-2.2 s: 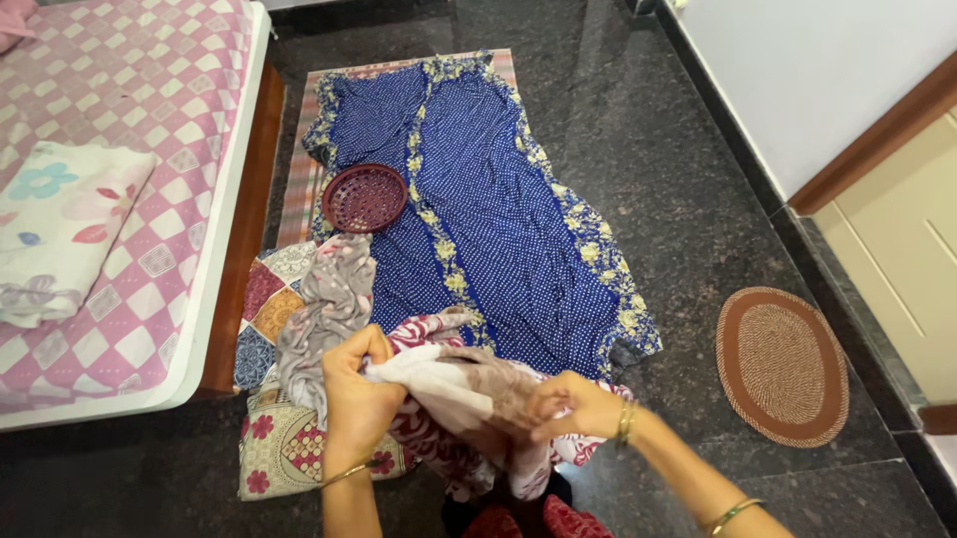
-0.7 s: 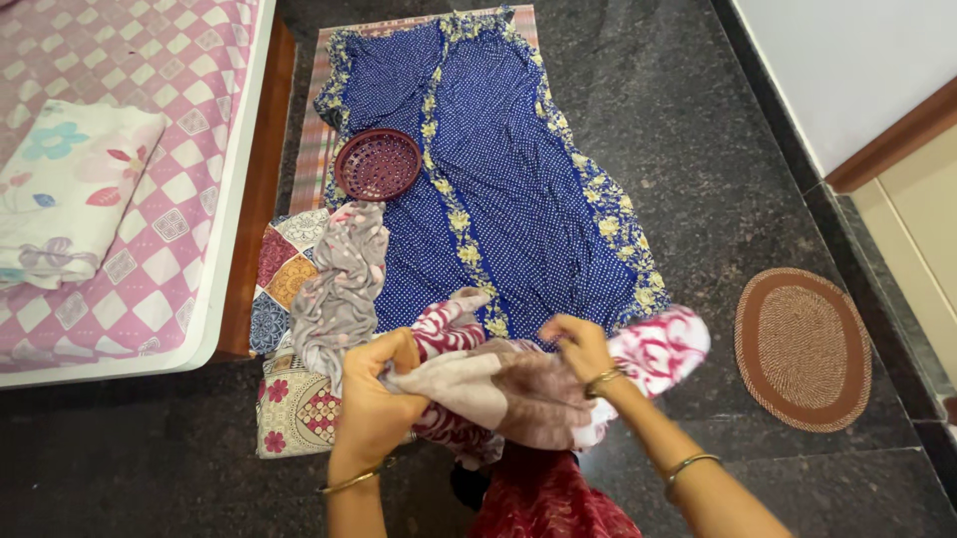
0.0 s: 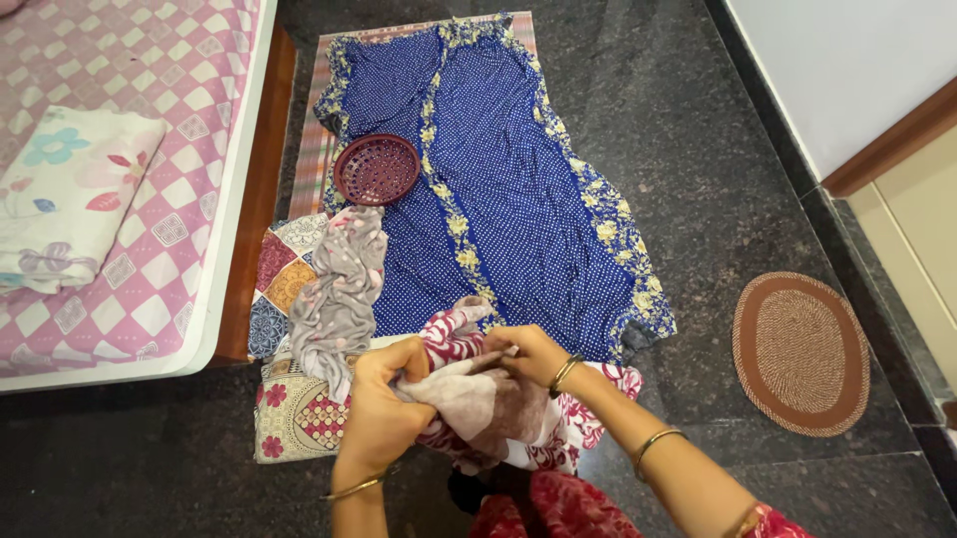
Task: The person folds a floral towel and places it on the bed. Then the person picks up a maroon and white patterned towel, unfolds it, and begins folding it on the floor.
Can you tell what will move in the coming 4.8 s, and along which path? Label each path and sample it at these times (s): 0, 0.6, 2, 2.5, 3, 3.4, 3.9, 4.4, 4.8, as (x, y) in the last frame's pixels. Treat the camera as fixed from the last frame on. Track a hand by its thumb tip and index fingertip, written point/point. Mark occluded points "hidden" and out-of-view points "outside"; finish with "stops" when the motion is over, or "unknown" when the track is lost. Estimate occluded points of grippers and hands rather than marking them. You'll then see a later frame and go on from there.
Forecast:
maroon and white patterned towel: (486, 403) (479, 400) (473, 387) (500, 392) (497, 399) (499, 395) (497, 397) (512, 379) (480, 365)
left hand: (429, 402)/(408, 388) (403, 381)/(380, 375) (358, 354)/(327, 353) (451, 351)/(453, 316) (441, 359)/(420, 354) (435, 358)/(413, 354) (434, 362)/(410, 354) (466, 344)/(432, 341) (386, 331)/(363, 337)
right hand: (497, 358)/(486, 347) (555, 385)/(544, 381) (592, 355)/(593, 365) (468, 339)/(479, 334) (577, 322)/(577, 303) (464, 398)/(454, 382) (499, 395)/(485, 374) (518, 362)/(494, 327) (562, 411)/(545, 388)

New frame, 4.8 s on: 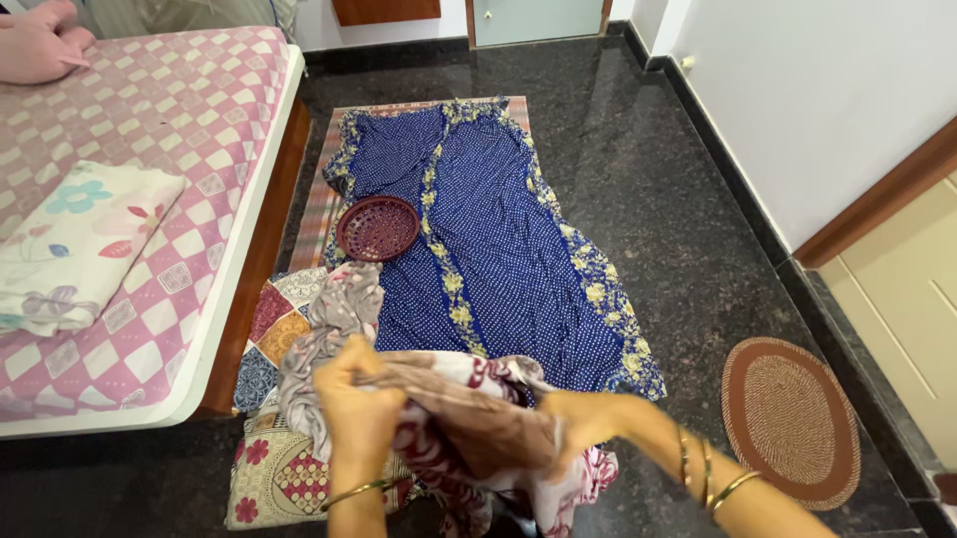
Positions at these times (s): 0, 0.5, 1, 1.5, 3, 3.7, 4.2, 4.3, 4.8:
maroon and white patterned towel: (481, 426) (491, 421) (454, 433) (461, 426) (446, 439) (478, 432) (480, 428) (489, 451) (480, 458)
left hand: (396, 388)/(376, 393) (378, 363)/(356, 381) (395, 375)/(369, 390) (376, 374)/(349, 391) (359, 376)/(333, 395) (364, 390)/(328, 402) (401, 394)/(397, 354) (440, 398)/(440, 360) (444, 394)/(429, 397)
right hand: (559, 477)/(542, 454) (588, 453)/(573, 426) (466, 388)/(475, 367) (511, 364)/(510, 358) (485, 427)/(482, 423) (579, 365)/(580, 341) (524, 353)/(515, 363) (485, 372)/(482, 385) (501, 451)/(508, 417)

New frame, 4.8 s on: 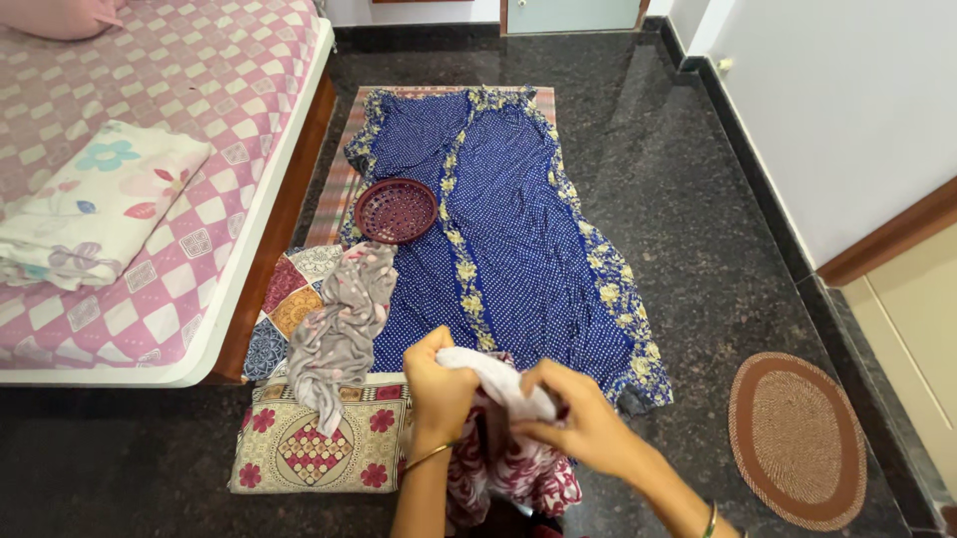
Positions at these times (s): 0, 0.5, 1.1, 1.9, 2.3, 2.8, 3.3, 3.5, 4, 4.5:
maroon and white patterned towel: (496, 433) (495, 400) (468, 409) (506, 402) (486, 410) (485, 418) (493, 402) (507, 401) (546, 400) (535, 410)
left hand: (463, 369)/(449, 370) (435, 356)/(409, 358) (427, 357)/(399, 360) (401, 361)/(371, 363) (402, 360)/(373, 362) (402, 361)/(373, 363) (386, 367)/(356, 368) (391, 371)/(364, 368) (445, 354)/(429, 336) (462, 312)/(493, 345)
right hand: (518, 427)/(528, 395) (577, 356)/(568, 342) (480, 433)/(478, 407) (666, 372)/(668, 369) (626, 421)/(620, 395) (621, 429)/(597, 420) (652, 376)/(660, 369) (676, 356)/(694, 357) (776, 369)/(772, 356) (608, 381)/(620, 381)

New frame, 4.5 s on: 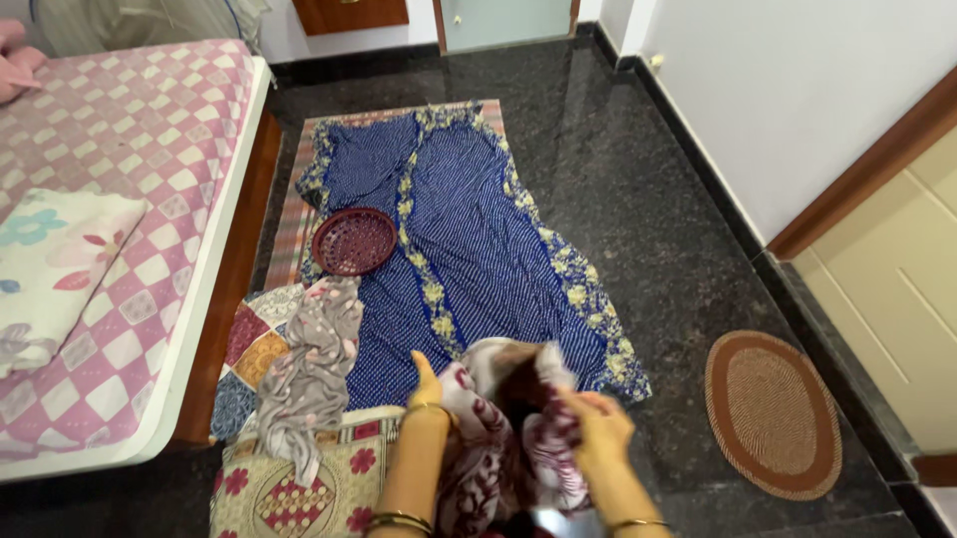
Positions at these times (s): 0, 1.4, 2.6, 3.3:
maroon and white patterned towel: (505, 430) (493, 441) (317, 475) (452, 422)
left hand: (420, 340)/(457, 368) (487, 418)/(488, 414) (48, 447)/(41, 451) (247, 406)/(249, 392)
right hand: (573, 392)/(585, 390) (499, 477)/(492, 457) (428, 420)/(420, 405) (599, 381)/(591, 353)

